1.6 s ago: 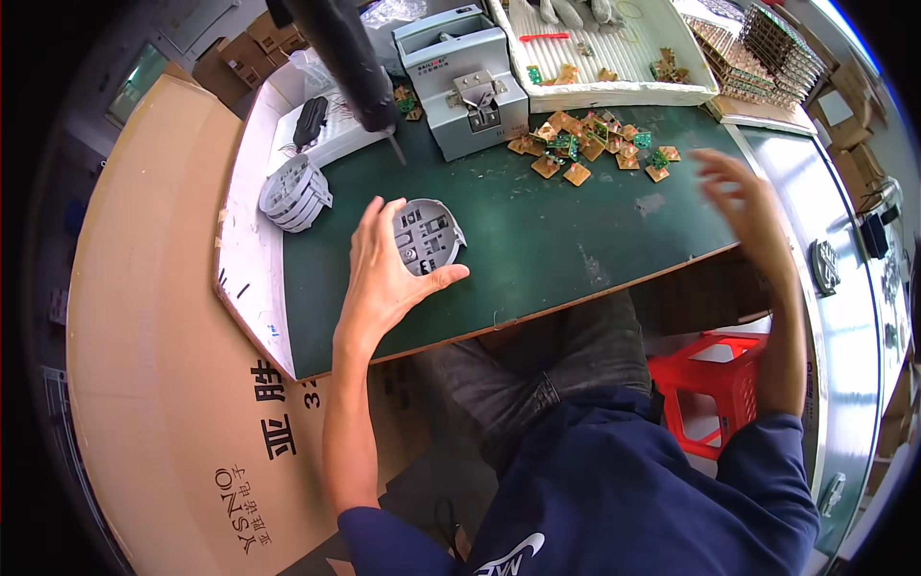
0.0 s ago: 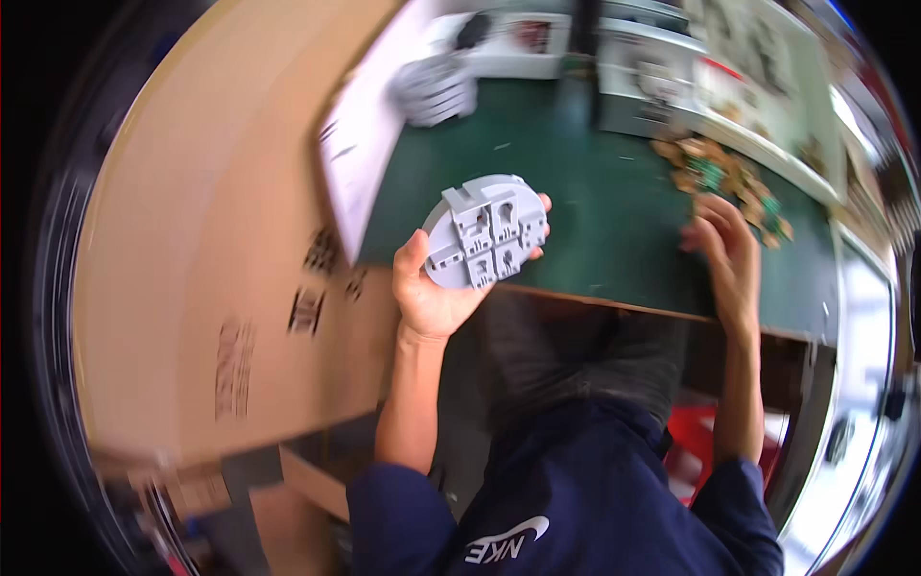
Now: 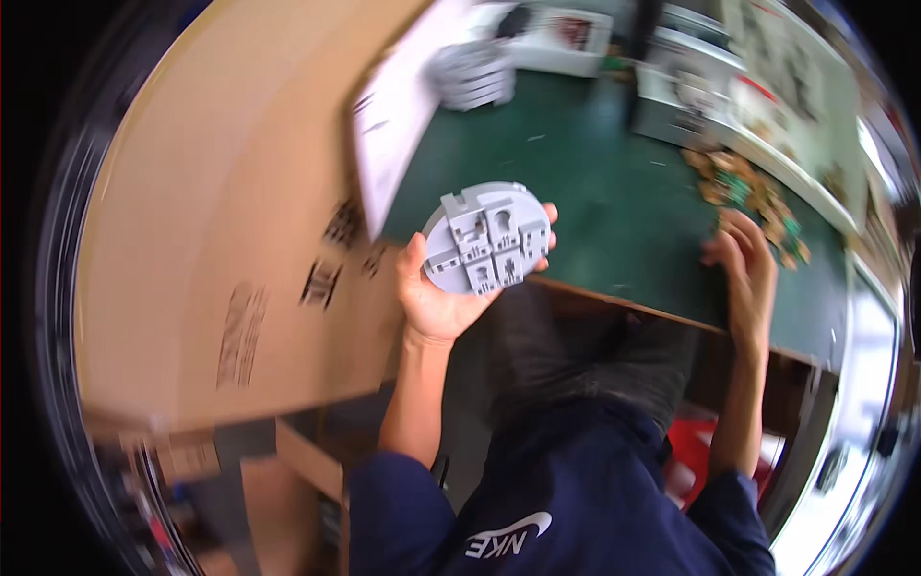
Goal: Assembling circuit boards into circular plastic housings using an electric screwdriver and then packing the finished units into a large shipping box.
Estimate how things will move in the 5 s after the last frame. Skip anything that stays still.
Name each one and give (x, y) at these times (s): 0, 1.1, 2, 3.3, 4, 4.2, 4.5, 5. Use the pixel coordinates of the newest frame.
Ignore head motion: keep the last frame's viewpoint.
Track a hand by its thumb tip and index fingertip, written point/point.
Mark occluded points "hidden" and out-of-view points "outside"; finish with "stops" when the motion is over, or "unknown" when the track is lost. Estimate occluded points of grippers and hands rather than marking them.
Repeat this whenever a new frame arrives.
round gray plastic housing: (469, 62) (431, 66) (455, 162) (557, 193) (295, 502) (286, 515) hidden hidden
left hand: (404, 236)/(502, 188) (441, 86)/(420, 58) (389, 121)/(490, 109) (514, 151)/(585, 153) (294, 514)/(291, 482) (279, 518)/(282, 478) (357, 305)/(382, 269) (464, 87)/(422, 56)
right hand: (723, 229)/(720, 207) (712, 249)/(694, 228) (715, 246)/(686, 242) (685, 252)/(690, 219) (688, 254)/(697, 213) (695, 257)/(702, 216) (681, 264)/(688, 220) (676, 270)/(684, 227)

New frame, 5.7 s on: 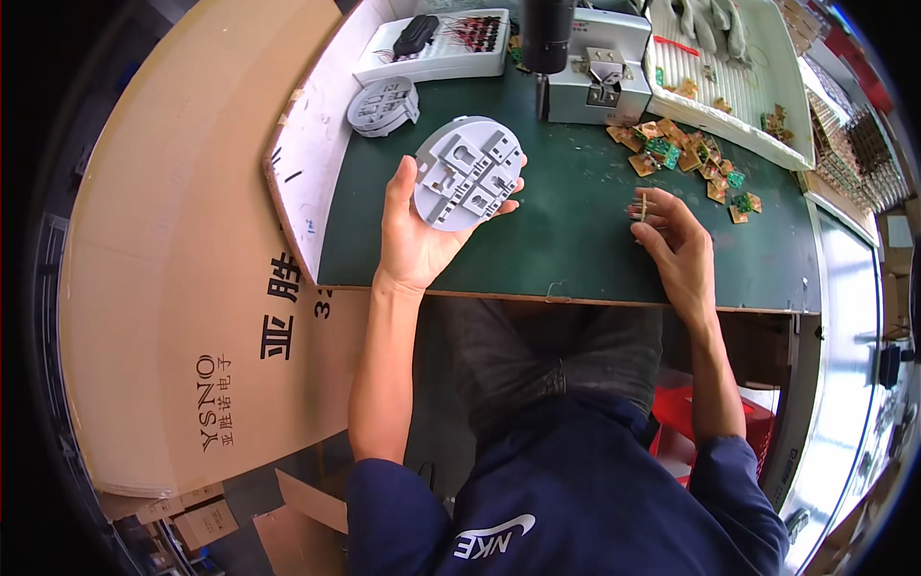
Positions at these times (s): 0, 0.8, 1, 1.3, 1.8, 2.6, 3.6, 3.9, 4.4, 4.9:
round gray plastic housing: (468, 173) (539, 192) (539, 192) (541, 194) stops
small green circuit board: (642, 207) (610, 212) (601, 215) (574, 167) (550, 162) stops
black electric screwdriver: (547, 32) (547, 32) (547, 32) (547, 32) (547, 32) (547, 32) (602, 29) (618, 20) (597, 68) (564, 72)
left hand: (399, 148)/(490, 135) (583, 219)/(584, 199) (574, 222)/(574, 203) (567, 232)/(519, 159) (579, 230)/(531, 158) stops
right hand: (638, 226)/(640, 188) (602, 231)/(597, 189) (595, 235)/(587, 198) (581, 191)/(573, 152) (559, 172)/(555, 144) (571, 173)/(560, 157) outside outside (552, 16)/outside (513, 39)/(524, 31)

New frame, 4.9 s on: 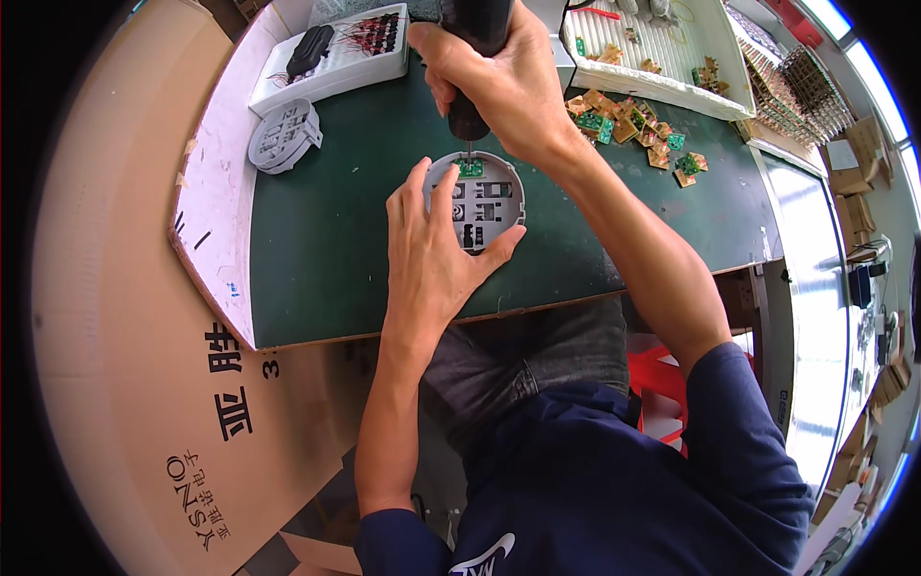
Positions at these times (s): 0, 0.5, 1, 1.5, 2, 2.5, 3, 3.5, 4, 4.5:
round gray plastic housing: (475, 202) (475, 199) (462, 207) (484, 208) (808, 275) (833, 342) stops
round gray plastic housing: (283, 132) (283, 132) (283, 132) (300, 101) (480, 189) (479, 201) (414, 224) (415, 229) (375, 259) (369, 278)
small green circuit board: hidden hidden hidden hidden hidden (674, 143) (690, 150) (584, 166) (534, 193) (538, 191)
black electric screwdriver: (473, 58) (459, 69) (461, 18) outside stops
left hand: (509, 229)/(452, 167) (514, 229)/(451, 168) (347, 149)/(292, 117) (325, 116)/(278, 89) (514, 228)/(458, 144) (469, 227)/(458, 150) (332, 205)/(435, 165) (345, 210)/(425, 173) (312, 256)/(381, 205) (308, 282)/(373, 223)
right hand: (409, 27)/(421, 17) (388, 46)/(403, 29) (403, 12)/(429, 22) (483, 205)/(493, 128) (807, 270)/(816, 253) (694, 169)/(687, 145) (697, 155)/(696, 133) (583, 184)/(583, 150) (545, 206)/(540, 173) (549, 206)/(540, 176)

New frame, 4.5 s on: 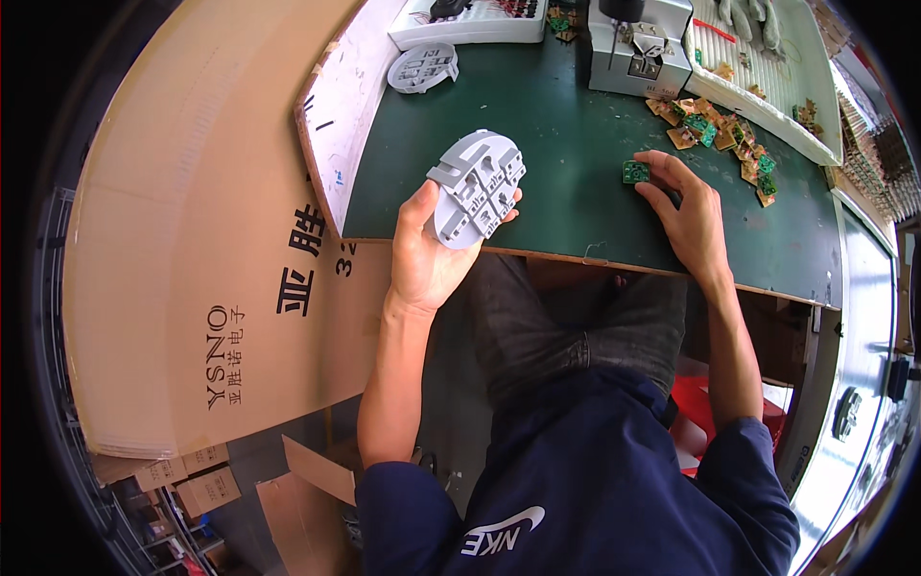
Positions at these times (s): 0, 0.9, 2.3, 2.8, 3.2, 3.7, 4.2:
round gray plastic housing: (423, 68) (423, 68) (511, 121) (557, 127) (556, 130) (419, 278) (316, 529)
small green circuit board: (635, 171) (645, 173) (639, 167) (646, 153) (635, 160) (634, 169) (634, 174)
left hand: (423, 176)/(488, 152) (286, 489)/(289, 459) (454, 91)/(524, 86) (513, 89)/(567, 95) (517, 94)/(568, 99) (354, 301)/(421, 232) (304, 550)/(296, 519)

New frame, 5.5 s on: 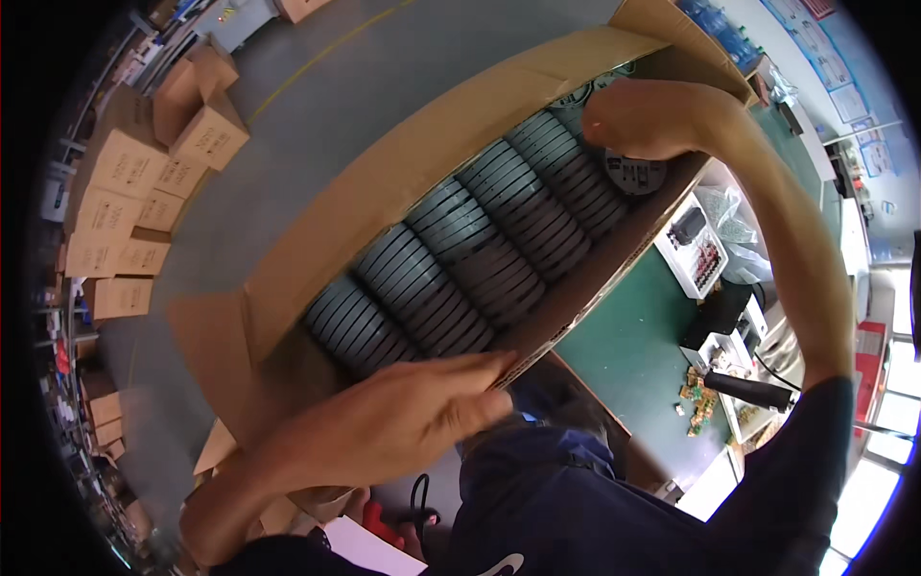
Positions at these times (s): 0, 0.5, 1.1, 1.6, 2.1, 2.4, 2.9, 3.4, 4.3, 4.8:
stack of round gray housings: (635, 164) (636, 167) (641, 171) (743, 234) (638, 260) (651, 260) (684, 259) (684, 259) (635, 254) (626, 268)
stack of round gray housings: hidden hidden (583, 96) (540, 89) (578, 93) (771, 227) (725, 272) (693, 280) (681, 322) (682, 305)
large cardboard shipping box: (446, 252) (540, 199) stops
left hand: (507, 404)/(505, 360) (559, 125)/(527, 126) (553, 86)/(535, 90) (532, 74)/(521, 82) (581, 74)/(578, 89) (778, 200)/(757, 200) (775, 207)/(741, 176) (761, 194)/(738, 191) (633, 257)/(616, 273) (626, 259)/(612, 246)
right hand: (612, 139)/(612, 135) (632, 151)/(602, 128) (648, 182)/(621, 152) (755, 238)/(742, 231) (652, 267)/(654, 274) (812, 263)/(769, 210) (729, 280)/(716, 272) (696, 286)/(698, 278) (676, 320)/(673, 320) (679, 309)/(678, 307)

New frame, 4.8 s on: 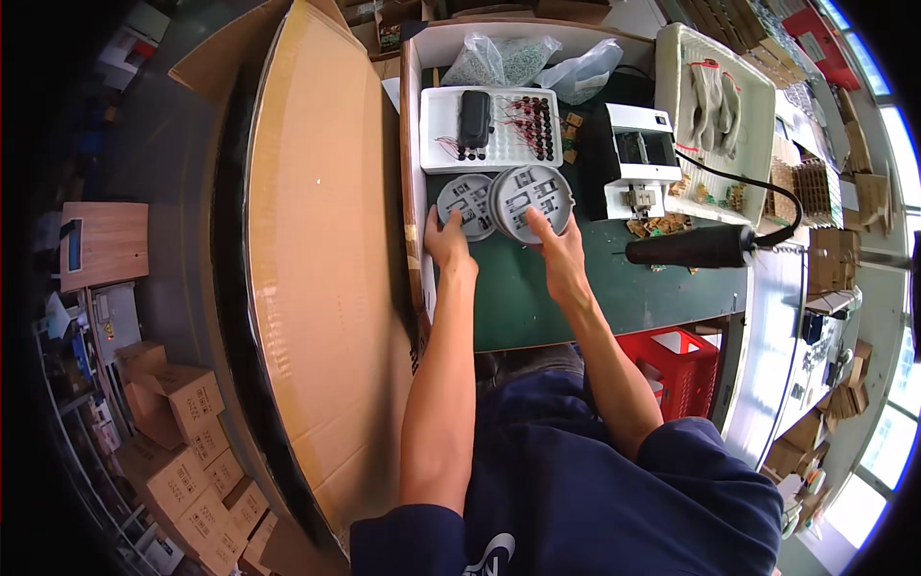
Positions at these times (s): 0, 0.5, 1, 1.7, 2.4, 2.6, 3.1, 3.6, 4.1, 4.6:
stack of round gray housings: (530, 203) (453, 194) (485, 183) (470, 189) stops
stack of round gray housings: hidden hidden hidden (274, 135) (272, 134) (194, 126) (387, 268) (589, 246) (537, 203) (537, 203)
stack of round gray housings: (250, 165) (250, 165) (250, 165) (297, 151) (307, 162) (272, 212) (124, 151) (550, 80) (486, 252) (507, 241)
large cardboard shipping box: (309, 281) (309, 281) (254, 382) (300, 292) stops
left hand: (456, 205)/(439, 202) (410, 222)/(439, 204) (378, 151)/(343, 217) (258, 168)/(266, 173) (269, 194)/(282, 191) (232, 234)/(254, 215) (69, 216)/(94, 169) (531, 62)/(535, 58) (468, 248)/(464, 235) (487, 234)/(483, 219)
right hand: (531, 210)/(538, 196) (449, 196)/(498, 188) (475, 180)/(522, 175) (312, 101)/(304, 103) (338, 98)/(328, 80) (239, 102)/(238, 83) (455, 147)/(446, 108) (567, 223)/(560, 220) (525, 213)/(504, 226) (547, 256)/(539, 229)

